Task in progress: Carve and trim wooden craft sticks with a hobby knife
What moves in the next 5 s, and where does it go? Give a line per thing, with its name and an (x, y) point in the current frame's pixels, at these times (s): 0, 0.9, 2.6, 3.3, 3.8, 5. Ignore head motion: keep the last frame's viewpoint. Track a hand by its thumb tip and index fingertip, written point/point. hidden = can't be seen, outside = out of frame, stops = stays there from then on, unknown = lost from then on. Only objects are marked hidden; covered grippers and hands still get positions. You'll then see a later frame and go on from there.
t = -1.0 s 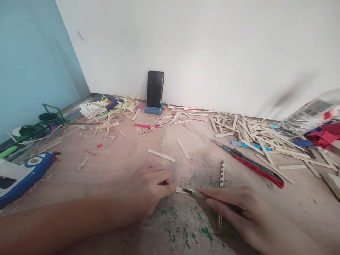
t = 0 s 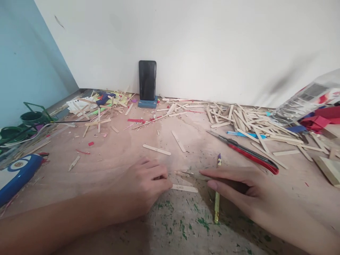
hobby knife with wooden handle: (206, 191) (206, 194) hidden (200, 194) (195, 196) (195, 193)
wooden craft stick with carved marks: (183, 188) (175, 193) (174, 191) stops
left hand: (162, 181)/(168, 190) (183, 215)/(177, 189) (181, 223)/(178, 213) (173, 230)/(170, 220) (182, 237)/(178, 214) (178, 236)/(174, 218)

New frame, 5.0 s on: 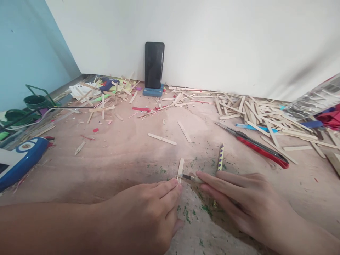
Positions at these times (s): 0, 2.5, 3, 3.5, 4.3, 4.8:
hobby knife with wooden handle: (202, 182) hidden hidden (235, 180) (214, 185) (211, 186)
wooden craft stick with carved marks: (179, 179) (186, 189) (187, 191) (186, 187) (186, 189) (188, 189)
left hand: (183, 221)/(179, 204) (165, 182)/(174, 193) (168, 177)/(170, 194) (183, 201)/(184, 196) (166, 218)/(194, 198) (171, 234)/(197, 199)

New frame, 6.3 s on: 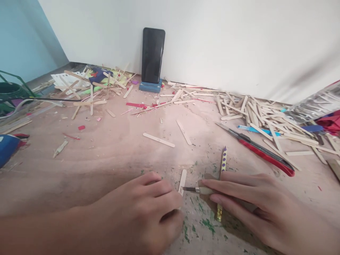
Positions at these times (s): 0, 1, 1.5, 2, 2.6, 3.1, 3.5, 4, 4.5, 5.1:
hobby knife with wooden handle: (209, 191) (213, 190) (211, 194) (213, 191) (212, 193) (209, 193) (213, 190) (219, 187) (209, 189) (216, 181)
wooden craft stick with carved marks: (181, 190) (185, 188) (185, 188) (185, 187) (185, 187) (182, 184) stops
left hand: (179, 214)/(175, 219) (171, 217)/(168, 221) (167, 223)/(168, 220) (170, 215)/(168, 217) (172, 215)/(168, 219) (172, 217)/(168, 217) (175, 230)/(168, 219) (172, 226)/(169, 220) (172, 226)/(165, 222) (167, 206)/(167, 212)
right hand: (214, 191)/(193, 185) (216, 189)/(195, 182) (216, 198)/(199, 200) (217, 195)/(204, 196) (214, 193)/(200, 197) (206, 194)/(199, 199) unknown

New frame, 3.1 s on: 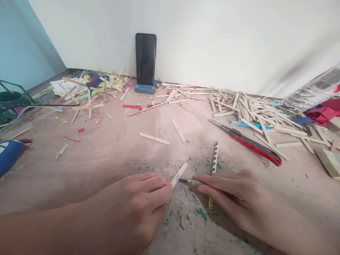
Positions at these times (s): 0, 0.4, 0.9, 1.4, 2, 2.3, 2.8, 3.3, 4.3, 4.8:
hobby knife with wooden handle: (202, 185) (205, 182) (209, 178) (201, 181) (207, 173) (205, 177) (205, 183) (210, 181) (207, 182) (206, 183)
wooden craft stick with carved marks: (176, 178) (176, 176) (177, 178) (176, 178) (174, 178) (175, 177) (175, 179) (174, 192) (173, 182) (171, 193)
left hand: (167, 207)/(164, 208) (168, 216)/(165, 210) (167, 215)/(166, 212) (167, 215)/(162, 214) (162, 198)/(163, 204) (161, 190)/(166, 196) (159, 184)/(167, 186) (152, 173)/(162, 182) (160, 173)/(162, 185) (159, 178)/(166, 183)

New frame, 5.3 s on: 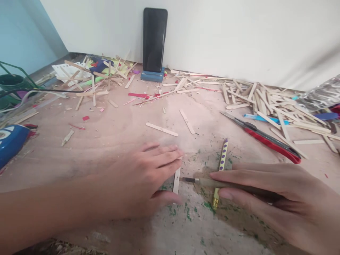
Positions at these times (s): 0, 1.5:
hobby knife with wooden handle: (215, 183) (199, 179)
right hand: (216, 186)/(207, 175) (199, 181)/(196, 190)

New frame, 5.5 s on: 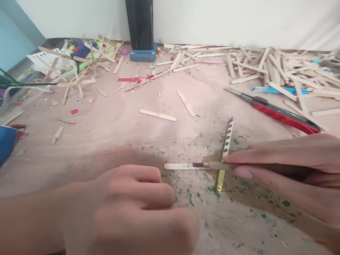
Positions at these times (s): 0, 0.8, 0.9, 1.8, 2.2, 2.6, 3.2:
hobby knife with wooden handle: (226, 166) (227, 179) (227, 176) (221, 171) (219, 168) (225, 168) (222, 167)
wooden craft stick with carved marks: (186, 166) (184, 175) (183, 173) (185, 174) (184, 175) (180, 183) (187, 170)
left hand: (186, 213)/(191, 197) (180, 171)/(178, 165) (190, 183)/(181, 162) (186, 194)/(192, 157) (189, 195)/(189, 155) (167, 160)/(171, 166) (159, 155)/(165, 171)
right hand: (233, 165)/(225, 160) (229, 179)/(218, 181) (232, 179)/(217, 174) unknown

